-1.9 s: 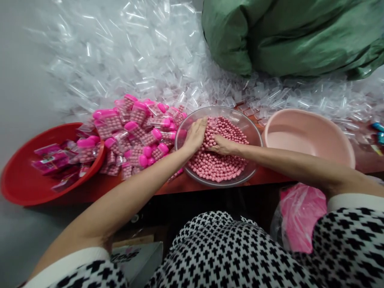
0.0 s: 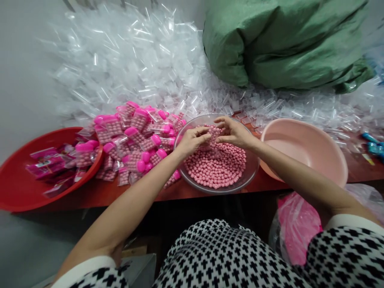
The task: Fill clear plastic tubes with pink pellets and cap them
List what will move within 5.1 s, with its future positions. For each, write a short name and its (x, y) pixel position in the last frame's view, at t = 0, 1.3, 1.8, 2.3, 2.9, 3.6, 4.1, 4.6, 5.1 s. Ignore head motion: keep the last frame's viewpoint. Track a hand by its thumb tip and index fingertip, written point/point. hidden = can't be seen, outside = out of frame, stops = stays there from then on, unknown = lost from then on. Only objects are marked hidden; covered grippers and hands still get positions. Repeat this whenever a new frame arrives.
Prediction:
clear plastic tube: (212, 134) (230, 140) (225, 144) (224, 143) (217, 147) (215, 145) (214, 149) (212, 146) (211, 141)
pink plastic cap: hidden hidden hidden (283, 131) (226, 140) (222, 139) (220, 146) (215, 143) (213, 132)
left hand: (214, 136)/(215, 132) (227, 141)/(224, 135) (224, 143)/(220, 138) (225, 144)/(222, 139) (221, 148)/(222, 142) (218, 147)/(223, 142) (219, 148)/(223, 146) (215, 146)/(222, 143) (215, 138)/(217, 132)
right hand: (214, 142)/(213, 127) (276, 158)/(275, 158) (288, 147)/(287, 145) (280, 128)/(281, 132) (228, 141)/(223, 134) (224, 145)/(222, 137) (224, 152)/(224, 147) (219, 147)/(218, 148) (236, 137)/(231, 131)

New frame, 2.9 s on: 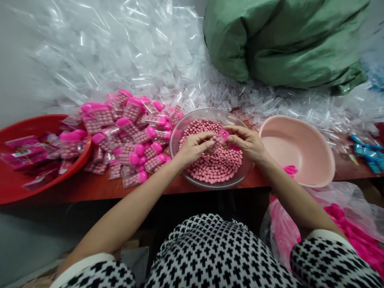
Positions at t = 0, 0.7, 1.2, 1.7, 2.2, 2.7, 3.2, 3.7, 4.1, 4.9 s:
clear plastic tube: (215, 142) (212, 140) (212, 144) (209, 141) (209, 135) (205, 143) (109, 120) (86, 130) (64, 140) (64, 140)
pink plastic cap: (225, 135) (220, 134) (218, 142) (213, 138) (211, 127) (212, 137) (110, 108) (87, 120) (67, 132) (67, 132)
left hand: (219, 143)/(220, 138) (216, 143)/(221, 138) (216, 144)/(221, 141) (213, 141)/(220, 139) (213, 133)/(215, 127) (215, 137)/(219, 131) (113, 116)/(110, 108) (109, 121)/(101, 106) (209, 151)/(211, 149) (218, 147)/(213, 144)
right hand: (226, 137)/(221, 130) (222, 140)/(220, 132) (221, 147)/(222, 143) (217, 143)/(216, 143) (235, 133)/(230, 127) (216, 127)/(212, 133) (207, 123)/(204, 125) (225, 149)/(224, 147) (217, 150)/(218, 148) (218, 150)/(213, 141)

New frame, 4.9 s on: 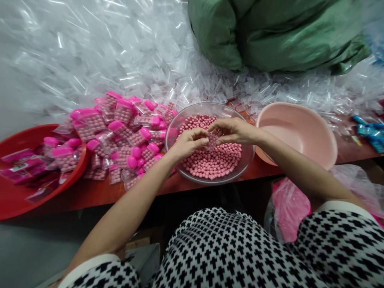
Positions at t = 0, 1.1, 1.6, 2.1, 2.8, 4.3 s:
clear plastic tube: (212, 139) (207, 129) (219, 135) (216, 140) (212, 138) (210, 142)
pink plastic cap: hidden hidden hidden (266, 133) (222, 133) (215, 140)
left hand: (214, 142)/(210, 139) (212, 129)/(207, 125) (222, 136)/(216, 130) (220, 137)/(212, 132) (217, 137)/(218, 131) (214, 143)/(220, 143)
right hand: (215, 145)/(210, 136) (237, 145)/(234, 136) (284, 152)/(283, 151) (268, 135)/(268, 134) (221, 141)/(217, 126) (217, 145)/(215, 144)

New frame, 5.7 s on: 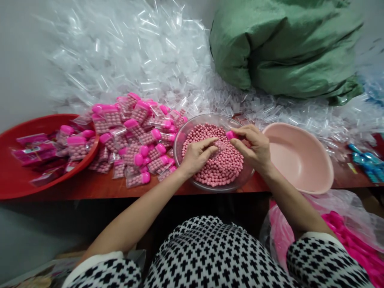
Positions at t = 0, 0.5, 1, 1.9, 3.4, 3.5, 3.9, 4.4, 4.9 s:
clear plastic tube: (217, 146) (218, 145) (216, 147) (214, 145) hidden hidden (66, 144) stops
clear plastic tube: hidden hidden hidden hidden (216, 152) (216, 152) (214, 148) (226, 147) (232, 152)
pink plastic cap: (230, 135) (225, 141) (221, 145) (219, 138) hidden hidden (68, 134) stops
right hand: (229, 139)/(227, 134) (224, 145)/(222, 139) (224, 148)/(222, 145) (238, 142)/(231, 135) (247, 142)/(246, 141) (231, 150)/(232, 148) (217, 153)/(219, 152) (235, 150)/(235, 142) (271, 159)/(270, 156)

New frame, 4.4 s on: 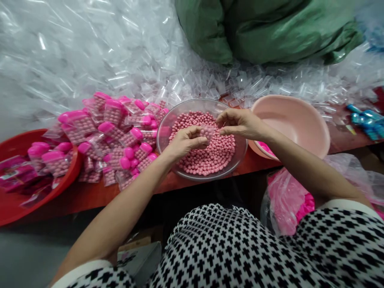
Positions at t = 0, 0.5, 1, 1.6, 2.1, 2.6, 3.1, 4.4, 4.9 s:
clear plastic tube: (208, 133) (215, 138) (210, 136) (208, 137) (206, 138) (195, 138) (199, 133) (203, 140) (125, 122)
pink plastic cap: hidden hidden (258, 127) (254, 131) (216, 128) (202, 132) (203, 127) (209, 134) (129, 109)
left hand: (211, 139)/(207, 134) (218, 141)/(213, 134) (214, 140)/(208, 132) (211, 141)/(209, 132) (210, 138)/(210, 131) (206, 136)/(207, 130) (205, 138)/(209, 129) (205, 140)/(209, 132) (135, 123)/(132, 112)
right hand: (218, 134)/(219, 125) (264, 137)/(263, 134) (259, 130)/(261, 128) (253, 133)/(251, 134) (219, 130)/(217, 124) (209, 135)/(202, 130) (209, 131)/(201, 120) (211, 125)/(204, 137) (186, 116)/(183, 121)

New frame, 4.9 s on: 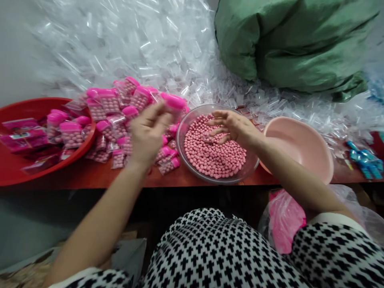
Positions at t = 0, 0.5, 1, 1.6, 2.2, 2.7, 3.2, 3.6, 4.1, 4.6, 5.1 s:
clear plastic tube: (168, 111) (118, 118) (66, 126) (66, 126) (66, 126) (66, 126) hidden hidden hidden hidden hidden
clear plastic tube: (209, 140) (209, 138) (222, 140) (225, 146) (223, 145) (223, 148) (215, 135) (211, 133) (213, 136) (218, 139) (221, 141)
pink plastic cap: (173, 101) (119, 108) (64, 116) (64, 116) (64, 116) (64, 116) hidden hidden hidden hidden hidden
pink plastic cap: hidden hidden hidden hidden hidden hidden hidden hidden hidden (270, 152) (230, 129)
left hand: (173, 114)/(172, 104) (124, 114)/(118, 103) (226, 144)/(226, 140) (226, 150)/(228, 147) (227, 148)/(227, 144) (227, 150)/(227, 144) (222, 137)/(218, 131) (219, 133)/(213, 129) (220, 137)/(213, 131) (224, 140)/(217, 134) (225, 143)/(222, 137)
right hand: (222, 118)/(211, 122) (210, 139)/(212, 135) (226, 146)/(221, 134) (229, 154)/(225, 142) (225, 151)/(221, 142) (227, 153)/(229, 149) (234, 143)/(237, 142) (230, 117)/(227, 118) (255, 123)/(252, 119) (268, 154)/(268, 153) (231, 135)/(226, 123)

